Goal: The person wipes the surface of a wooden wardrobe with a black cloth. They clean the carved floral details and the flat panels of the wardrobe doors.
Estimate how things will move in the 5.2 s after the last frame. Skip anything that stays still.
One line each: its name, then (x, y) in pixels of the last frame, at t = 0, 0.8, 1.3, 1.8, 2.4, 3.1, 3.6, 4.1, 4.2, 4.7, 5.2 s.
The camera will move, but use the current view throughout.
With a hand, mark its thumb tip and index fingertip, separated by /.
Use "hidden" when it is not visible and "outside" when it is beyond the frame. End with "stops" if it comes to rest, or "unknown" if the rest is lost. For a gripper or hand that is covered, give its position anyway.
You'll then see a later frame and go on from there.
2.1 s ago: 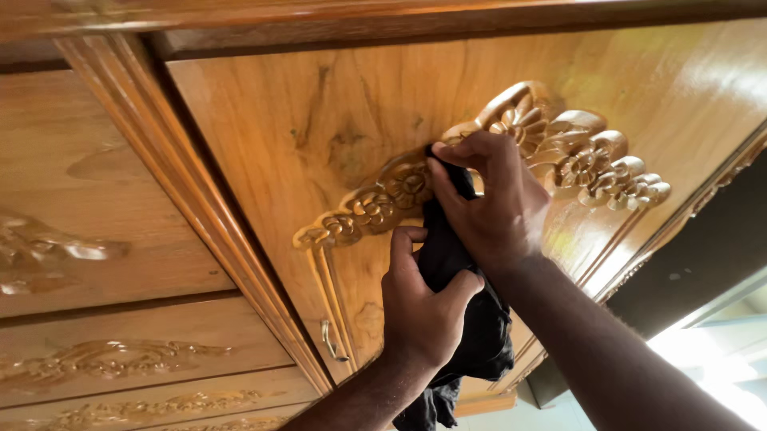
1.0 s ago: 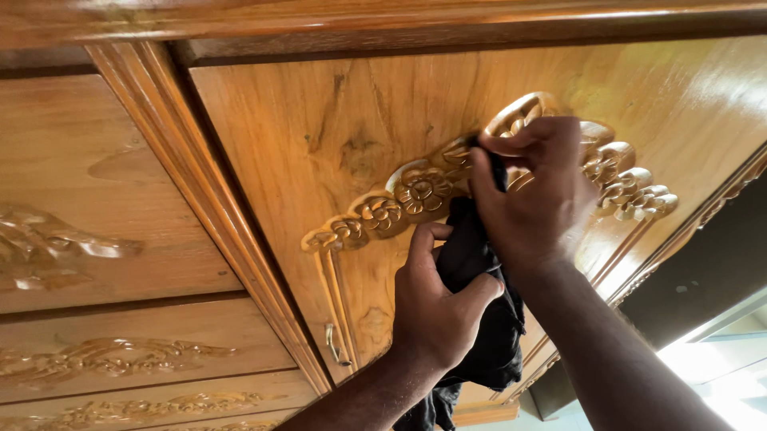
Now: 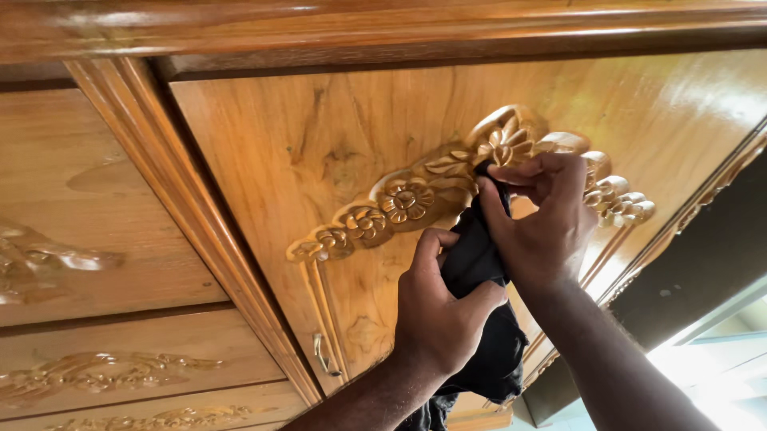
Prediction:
black cloth: (484, 302) (498, 303) (507, 309) (512, 286) (535, 298) (570, 287) (618, 298) (660, 311) (655, 299) (466, 290) (397, 301)
left hand: (499, 285)/(470, 250) (512, 281)/(481, 248) (518, 293)/(487, 258) (519, 287)/(489, 255) (547, 278)/(517, 248) (584, 275)/(550, 241) (639, 278)/(601, 249) (676, 298)/(632, 266) (657, 294)/(613, 262) (478, 287)/(443, 256) (402, 309)/(387, 264)
right hand: (483, 180)/(533, 165) (501, 170)/(546, 159) (510, 158)/(563, 146) (526, 133)/(580, 133) (546, 170)/(598, 161) (575, 157)/(633, 152) (626, 190)/(680, 184) (671, 183)/(732, 189) (655, 164)/(726, 154) (460, 160)/(499, 153) (443, 171)/(475, 171)

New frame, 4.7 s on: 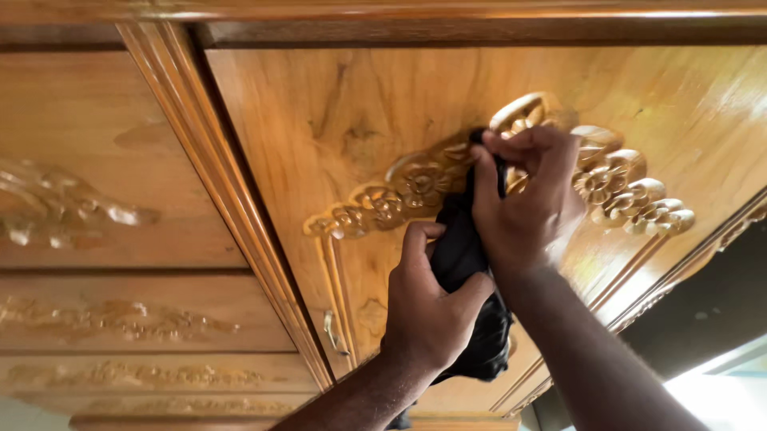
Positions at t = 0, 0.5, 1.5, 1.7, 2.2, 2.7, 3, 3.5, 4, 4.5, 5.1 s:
black cloth: (472, 278) (402, 282) (386, 271) (392, 279) (395, 281) (395, 267) (390, 270) (384, 257) (399, 264) (377, 273) (335, 289)
left hand: (485, 276)/(454, 243) (406, 290)/(397, 246) (399, 244)/(384, 231) (403, 252)/(388, 240) (409, 261)/(392, 243) (409, 270)/(391, 256) (404, 274)/(386, 257) (392, 271)/(373, 248) (405, 274)/(389, 254) (384, 282)/(366, 260) (348, 292)/(334, 270)
right hand: (480, 147)/(519, 140) (462, 157)/(493, 158) (427, 173)/(450, 175) (424, 183)/(450, 181) (419, 182)/(443, 183) (425, 170)/(450, 170) (414, 182)/(441, 181) (409, 170)/(440, 170) (445, 182)/(474, 182) (416, 194)/(441, 192) (362, 212)/(381, 206)

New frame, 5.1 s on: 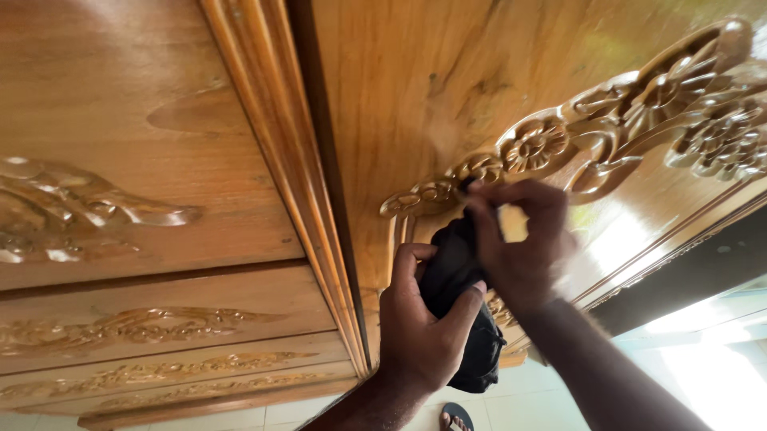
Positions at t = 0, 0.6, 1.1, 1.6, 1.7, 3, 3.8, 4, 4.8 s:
black cloth: (460, 285) (454, 282) (447, 294) (406, 311) (404, 305) (387, 324) (395, 345) (391, 333) (391, 331)
left hand: (479, 288)/(446, 262) (469, 289)/(441, 260) (465, 298)/(437, 271) (426, 309)/(395, 283) (416, 316)/(388, 289) (404, 343)/(377, 312) (411, 356)/(383, 329) (414, 363)/(386, 326) (414, 369)/(387, 331)
right hand: (476, 190)/(519, 184) (475, 171)/(516, 166) (479, 199)/(515, 193) (415, 218)/(441, 211) (435, 200)/(466, 200) (388, 220)/(418, 215) (387, 268)/(411, 253) (399, 231)/(430, 231) (395, 219)/(429, 223)

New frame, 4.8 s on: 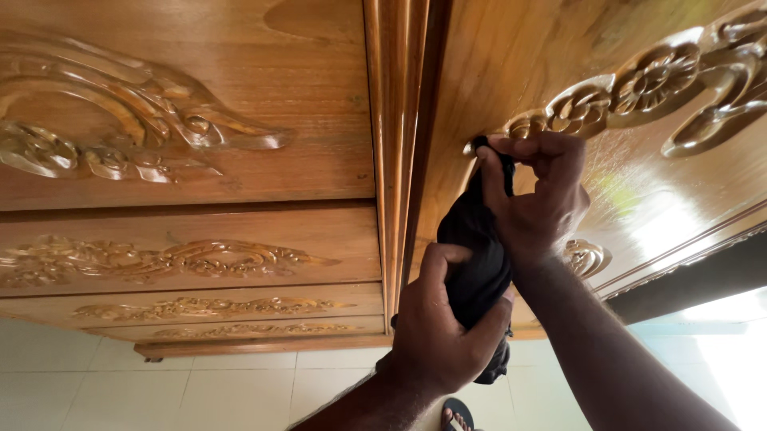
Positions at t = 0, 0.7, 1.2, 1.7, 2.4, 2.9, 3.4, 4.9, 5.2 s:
black cloth: (477, 263) (483, 251) (619, 185) outside outside outside outside outside outside
left hand: (504, 300)/(474, 263) (510, 288)/(477, 254) (625, 240)/(585, 204) outside outside outside outside outside outside
right hand: (484, 154)/(526, 156) (490, 139)/(527, 147) (764, 50)/outside outside outside outside outside outside outside

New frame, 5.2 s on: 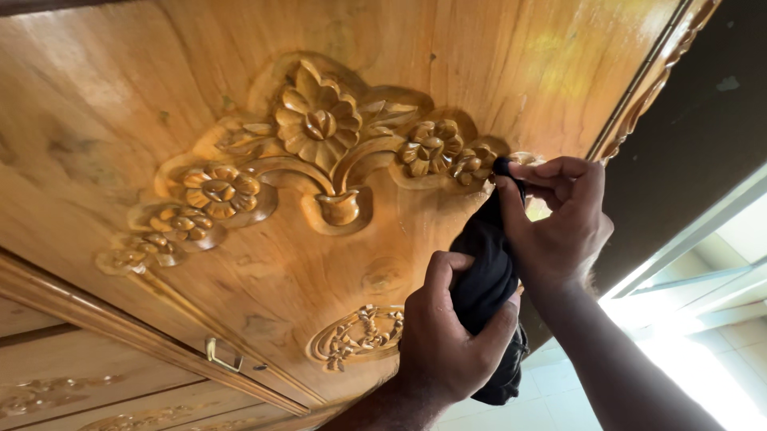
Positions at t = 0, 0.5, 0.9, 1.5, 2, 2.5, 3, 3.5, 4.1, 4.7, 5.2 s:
black cloth: (488, 280) (500, 281) (502, 279) (523, 284) (530, 287) (522, 297) (565, 226) (570, 165) (539, 185) (501, 181) (253, 185)
left hand: (514, 299)/(477, 269) (521, 297)/(488, 265) (524, 296)/(490, 263) (550, 299)/(514, 266) (563, 293)/(529, 263) (545, 267)/(507, 250) (604, 179)/(579, 118) (519, 213)/(499, 186) (365, 177)/(335, 115) (287, 202)/(256, 136) (105, 234)/(34, 173)
right hand: (504, 175)/(551, 166) (513, 184)/(556, 165) (522, 182)/(564, 157) (540, 185)/(584, 175) (542, 188)/(584, 177) (567, 230)/(587, 215) (576, 178)/(680, 113) (612, 79)/(739, 10) (659, 37)/outside (591, 31)/outside (273, 49)/outside

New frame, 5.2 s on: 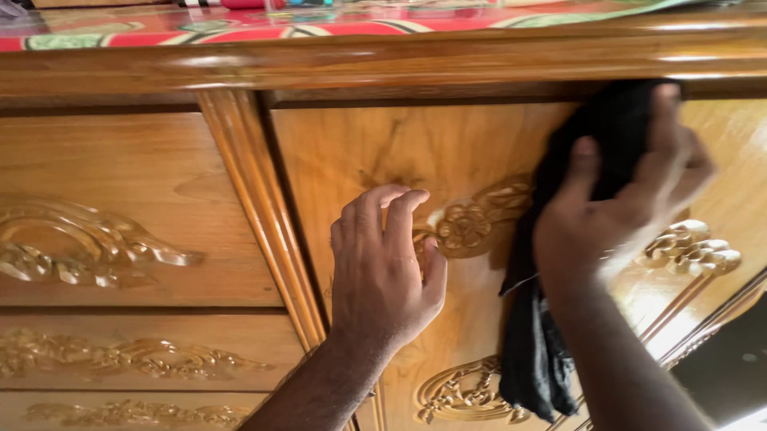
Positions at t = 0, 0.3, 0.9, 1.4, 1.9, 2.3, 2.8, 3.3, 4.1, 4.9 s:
black cloth: (542, 227) (401, 243) (283, 247) (266, 255) (425, 300) (364, 374) (393, 376) (422, 365) (498, 367) (634, 367)
left hand: (427, 243)/(417, 195) (368, 240)/(356, 199) (243, 246)/(229, 216) (227, 250)/(211, 222) (293, 292)/(286, 258) (313, 335)/(312, 304) (345, 375)/(337, 348) (342, 373)/(317, 336) (412, 375)/(401, 329) (551, 372)/(562, 325)
right hand: (585, 140)/(650, 100) (417, 184)/(429, 132) (306, 180)/(284, 140) (283, 233)/(257, 181) (467, 240)/(485, 206) (345, 335)/(325, 310) (413, 320)/(423, 320) (466, 306)/(466, 296) (549, 309)/(575, 299) (693, 316)/(739, 311)

